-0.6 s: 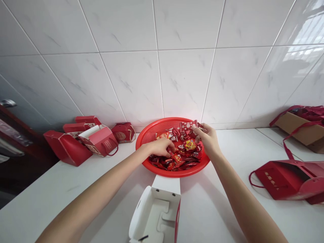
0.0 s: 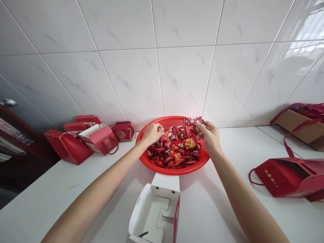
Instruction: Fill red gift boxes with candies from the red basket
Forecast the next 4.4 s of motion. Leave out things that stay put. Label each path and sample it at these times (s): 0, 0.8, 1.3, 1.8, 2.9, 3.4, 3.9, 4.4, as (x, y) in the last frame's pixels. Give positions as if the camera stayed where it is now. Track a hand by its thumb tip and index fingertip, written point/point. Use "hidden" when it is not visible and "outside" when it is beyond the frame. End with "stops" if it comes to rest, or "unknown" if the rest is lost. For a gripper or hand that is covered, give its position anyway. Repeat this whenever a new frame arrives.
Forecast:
red polka-dot snack packet: (193, 124) (191, 123) (192, 123) (192, 123) (188, 124) (181, 133) (181, 133) (182, 138)
red polka-dot snack packet: hidden hidden hidden (179, 140) (171, 115) (175, 127) (176, 128) (179, 135)
left hand: (162, 128)/(163, 130) (192, 166)/(189, 162) (183, 152)/(188, 145) (179, 143)/(183, 133) (172, 115)/(170, 114) (176, 123)/(174, 124) (177, 127)/(173, 124) (182, 133)/(180, 129)
right hand: (195, 121)/(200, 127) (194, 121)/(198, 126) (195, 121)/(199, 126) (194, 121)/(199, 127) (190, 123)/(193, 128) (182, 129)/(186, 131) (181, 129)/(186, 131) (181, 130)/(185, 134)

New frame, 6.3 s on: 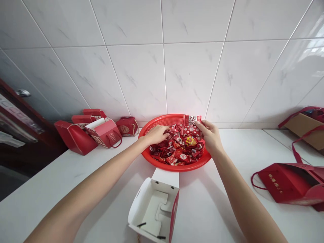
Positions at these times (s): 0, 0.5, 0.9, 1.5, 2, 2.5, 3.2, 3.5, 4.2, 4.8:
left hand: (169, 135)/(170, 134) (159, 163)/(169, 151) (165, 160)/(172, 151) (165, 134)/(169, 127) (168, 131)/(169, 127) (168, 133)/(166, 128) (163, 136)/(166, 135) (156, 157)/(161, 159) (159, 153)/(160, 154) (161, 162)/(164, 161)

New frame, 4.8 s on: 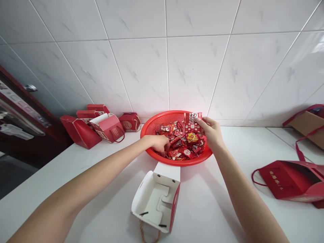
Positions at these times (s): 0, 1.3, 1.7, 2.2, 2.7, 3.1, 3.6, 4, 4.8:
red polka-dot snack packet: (188, 124) (191, 122) (191, 121) (191, 122) (190, 122) (189, 122) (189, 123) (189, 123) (185, 133)
red polka-dot snack packet: (194, 122) (197, 121) (197, 121) (197, 121) (196, 121) (195, 121) (195, 122) (195, 122) (180, 130)
left hand: (162, 157)/(165, 156) (172, 125)/(168, 127) (173, 128)/(169, 132) (172, 153)/(181, 152) (166, 143)/(175, 141) (171, 160)/(179, 159) (172, 138)/(170, 140) (175, 133)/(171, 137) (163, 125)/(164, 124)
right hand: (194, 118)/(196, 123) (198, 116)/(200, 122) (198, 115)/(202, 123) (197, 115)/(200, 123) (197, 116)/(199, 122) (196, 116)/(199, 124) (196, 116)/(198, 123) (195, 116)/(198, 124) (180, 123)/(183, 128)

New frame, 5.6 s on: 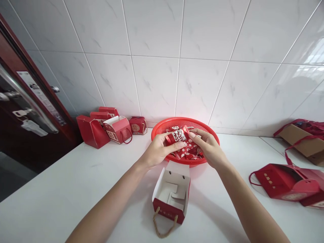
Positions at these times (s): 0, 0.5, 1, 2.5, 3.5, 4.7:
open red gift box with white lining and rope handle: (172, 192) (172, 192) (172, 192) (173, 222) (172, 218) (173, 219)
red polka-dot snack packet: (192, 143) (191, 144) (191, 147) (173, 188) (161, 218) (161, 218)
red polka-dot snack packet: (181, 141) (176, 138) (176, 142) hidden (177, 219) (177, 231)
orange-red candy with gold lettering: (168, 140) (164, 137) (164, 144) (153, 172) (160, 172) (161, 177)
left hand: (188, 143)/(188, 140) (184, 139)/(181, 141) (185, 149)/(176, 154) (159, 186)/(155, 182) (159, 181)/(159, 179) (159, 184)/(160, 184)
right hand: (188, 133)/(185, 137) (184, 139)/(183, 134) (183, 138)/(185, 141) (182, 183)/(188, 195) (180, 207)/(176, 209) (195, 219)/(199, 234)

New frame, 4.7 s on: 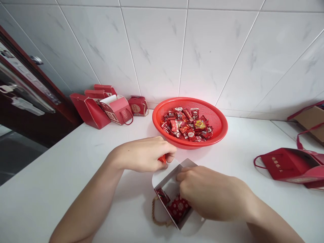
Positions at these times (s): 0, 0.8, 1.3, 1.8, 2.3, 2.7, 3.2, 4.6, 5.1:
red polka-dot snack packet: (178, 206) (171, 204) (167, 203) (167, 207) (167, 203) (172, 200) (174, 196) stops
orange-red candy with gold lettering: (163, 159) (163, 159) (163, 158) (163, 159) (163, 159) (163, 159) (164, 160) (182, 179) (176, 197)
left hand: (160, 165)/(161, 165) (161, 164)/(163, 165) (161, 163)/(163, 164) (162, 163)/(162, 166) (161, 163)/(163, 165) (161, 163)/(163, 165) (162, 163)/(163, 165) (171, 167)/(174, 156) (164, 164)/(153, 167)

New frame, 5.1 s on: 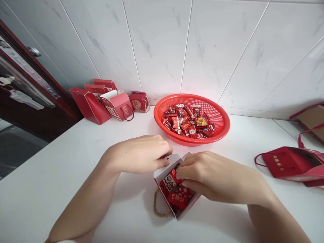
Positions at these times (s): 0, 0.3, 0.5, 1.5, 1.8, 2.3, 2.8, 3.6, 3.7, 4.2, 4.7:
open red gift box with white lining and rope handle: (177, 189) (178, 196) (180, 196) (180, 190) (180, 190) (181, 189) (183, 186) (184, 183) (184, 183) (184, 183) (181, 185)
orange-red candy with gold lettering: (179, 192) (173, 193) (170, 193) (175, 195) (175, 195) (175, 195) (175, 195) (175, 195) (175, 195) (175, 195) hidden
left hand: (166, 160)/(155, 163) (172, 159)/(160, 167) (176, 160)/(163, 167) (171, 157)/(164, 162) (171, 159)/(165, 162) (170, 158)/(165, 162) (172, 157)/(164, 163) (170, 155)/(162, 161) (169, 154)/(162, 160) (171, 185)/(173, 167) (171, 171)/(169, 166)

